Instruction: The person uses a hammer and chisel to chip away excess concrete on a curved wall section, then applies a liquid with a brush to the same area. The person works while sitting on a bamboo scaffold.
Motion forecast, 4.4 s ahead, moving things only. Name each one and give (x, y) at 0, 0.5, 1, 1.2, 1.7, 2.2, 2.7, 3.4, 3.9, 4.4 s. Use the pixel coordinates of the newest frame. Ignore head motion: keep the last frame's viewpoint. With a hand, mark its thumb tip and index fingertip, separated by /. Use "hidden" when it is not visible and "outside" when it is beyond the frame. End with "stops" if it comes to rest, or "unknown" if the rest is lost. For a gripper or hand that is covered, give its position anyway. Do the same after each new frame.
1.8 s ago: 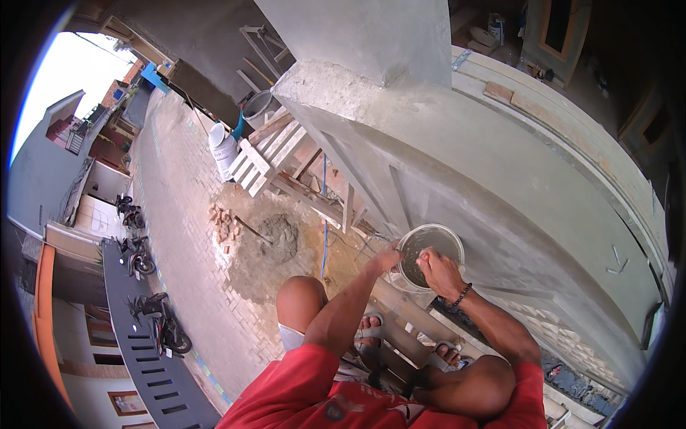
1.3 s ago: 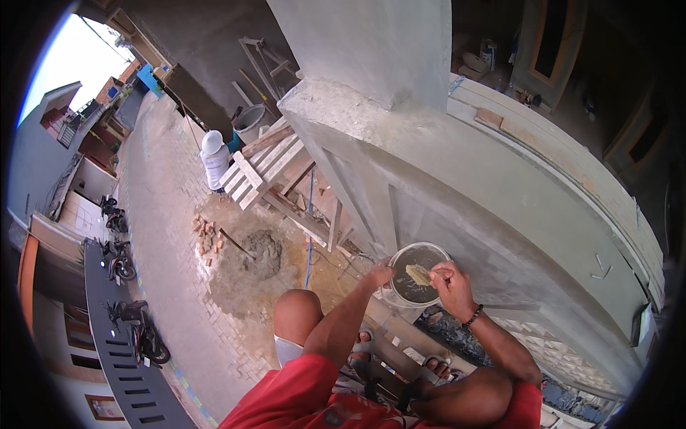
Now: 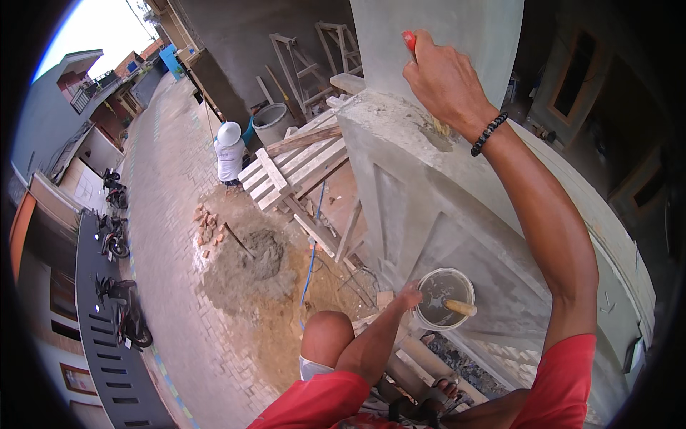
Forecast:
paint brush with red-tipped handle: (427, 88) (421, 110) (417, 92) (418, 90) (395, 90) (384, 72) (366, 84) (356, 70) (354, 87) (357, 68)
right hand: (413, 62)/(421, 55) (406, 73)/(416, 66) (408, 67)/(414, 59) (403, 63)/(406, 55) (386, 69)/(389, 60) (373, 61)/(375, 52) (358, 62)/(361, 55) (353, 64)/(351, 61) (344, 74)/(344, 71) (348, 66)/(349, 65)

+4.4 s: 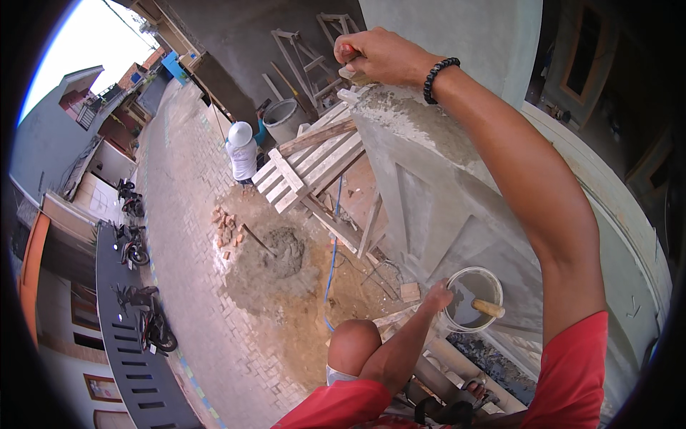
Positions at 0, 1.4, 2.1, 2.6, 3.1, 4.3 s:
paint brush with red-tipped handle: (356, 65) (387, 78) (391, 91) (479, 286) (459, 298) (382, 91)
left hand: (449, 293)/(451, 284) (445, 291)/(447, 283) (445, 290)/(447, 281) (440, 291)/(445, 283) (434, 292)/(438, 282) (442, 293)/(445, 283)
right hand: (346, 65)/(346, 63) (366, 60)/(371, 57) (393, 61)/(394, 58) (477, 275)/(483, 269) (467, 296)/(471, 291) (376, 72)/(377, 71)

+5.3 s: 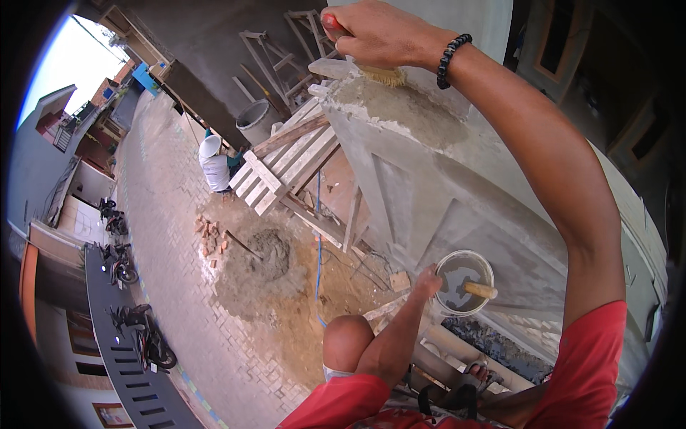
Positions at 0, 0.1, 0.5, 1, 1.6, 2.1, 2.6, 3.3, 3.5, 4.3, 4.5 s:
paint brush with red-tipped handle: (364, 56) (386, 74) (419, 85) (385, 66) (477, 94) (451, 105) (394, 48) (357, 58) (334, 77) (320, 80) (334, 66)
right hand: (345, 43)/(350, 43) (361, 58)/(366, 58) (387, 47)/(392, 47) (385, 32)/(385, 36) (453, 48)/(461, 58) (425, 49)/(430, 56) (395, 10)/(395, 14) (345, 40)/(346, 38) (329, 45)/(331, 44) (310, 55)/(311, 54) (309, 59)/(311, 58)

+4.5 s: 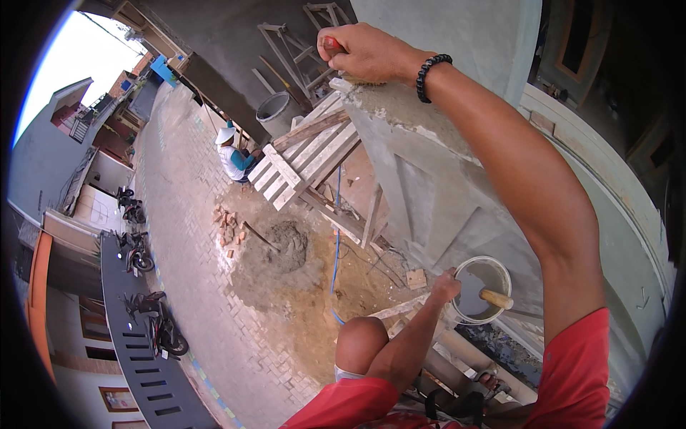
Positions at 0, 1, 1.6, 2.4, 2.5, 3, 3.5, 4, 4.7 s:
paint brush with red-tipped handle: (352, 64) (338, 68) (334, 63) (479, 282) (480, 284) (477, 284) (463, 68) (378, 87) (350, 72)
right hand: (325, 57)/(326, 55) (343, 35)/(343, 34) (335, 38)/(335, 35) (480, 277)/(481, 273) (479, 282)/(479, 279) (480, 281)/(482, 275) (475, 68)/(472, 61) (368, 67)/(369, 67) (342, 59)/(344, 59)

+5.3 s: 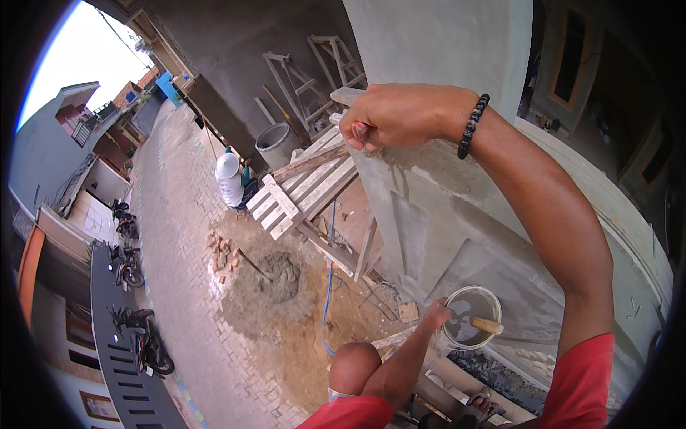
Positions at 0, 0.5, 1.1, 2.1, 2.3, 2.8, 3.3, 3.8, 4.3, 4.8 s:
paint brush with red-tipped handle: (367, 139) (353, 136) (397, 198) (399, 192) (363, 177) (397, 249) (392, 244) (404, 268) (462, 315) (473, 322)
right hand: (371, 138)/(371, 140) (356, 138)/(356, 132) (405, 222)/(405, 219) (402, 210)/(405, 205) (376, 191)/(375, 185) (406, 261)/(406, 257) (395, 257)/(394, 252) (415, 269)/(415, 265) (466, 313)/(466, 311) (477, 326)/(480, 323)

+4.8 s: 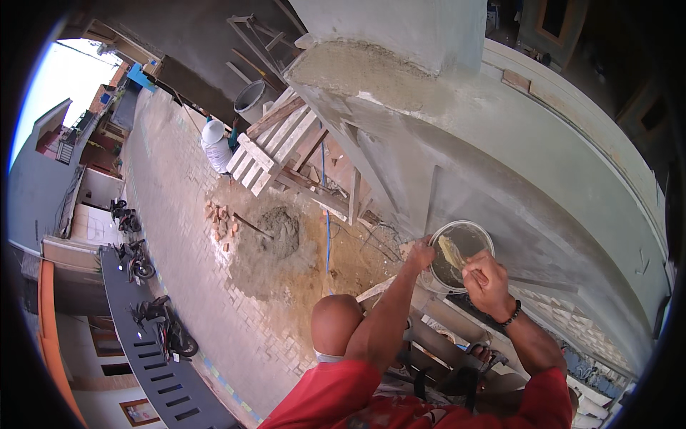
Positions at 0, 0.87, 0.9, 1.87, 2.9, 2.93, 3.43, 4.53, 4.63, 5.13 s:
paint brush with red-tipped handle: (460, 263) (384, 183) (382, 181) (425, 196) (347, 141) (350, 135) (319, 118) (345, 153) (376, 176) (386, 201)
left hand: (432, 251)/(438, 240) (440, 249)/(442, 236) (439, 250)/(441, 237) (441, 249)/(443, 237) (443, 248)/(445, 235) (443, 247)/(445, 235) (446, 245)/(447, 233) (439, 250)/(441, 239) (445, 249)/(446, 237) (438, 252)/(440, 240)
right hand: (465, 268)/(467, 264) (388, 193)/(387, 186) (388, 193)/(387, 187) (435, 242)/(437, 241) (351, 172)/(352, 169) (353, 170)/(354, 168) (331, 141)/(330, 134) (356, 187)/(355, 182) (375, 190)/(372, 185) (385, 211)/(385, 209)

